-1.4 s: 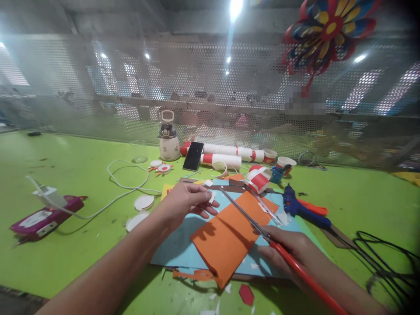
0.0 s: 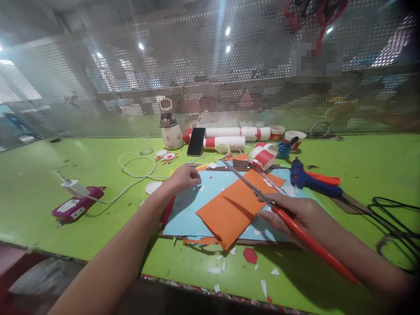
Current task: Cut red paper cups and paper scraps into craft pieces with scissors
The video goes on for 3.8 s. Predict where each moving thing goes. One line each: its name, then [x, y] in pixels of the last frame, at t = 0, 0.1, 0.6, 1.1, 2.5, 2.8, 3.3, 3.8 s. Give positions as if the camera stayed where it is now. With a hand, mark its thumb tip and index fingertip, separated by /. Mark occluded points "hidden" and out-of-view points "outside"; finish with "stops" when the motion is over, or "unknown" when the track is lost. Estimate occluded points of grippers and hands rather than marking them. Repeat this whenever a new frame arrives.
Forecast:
red-handled scissors: [272, 205] [274, 205] [291, 178] [295, 176] [301, 176] [298, 177] [292, 178] [301, 177]
orange paper sheet: [233, 209] [233, 209] [257, 196] [256, 199] [257, 193] [254, 185] stops
small red and white cup scrap: hidden hidden hidden hidden hidden [249, 203] [250, 204] [242, 190]
left hand: [200, 180]/[199, 182] [201, 180]/[201, 182] [255, 240]/[260, 208] [236, 222]/[245, 205] [245, 213]/[247, 216] [250, 201]/[245, 201] [249, 201]/[245, 208] [253, 193]/[254, 195]
right hand: [261, 211]/[259, 209] [261, 207]/[261, 207] [274, 182]/[275, 181] [280, 177]/[277, 171] [282, 175]/[280, 177] [279, 178]/[279, 180] [276, 181]/[275, 181] [286, 176]/[284, 181]

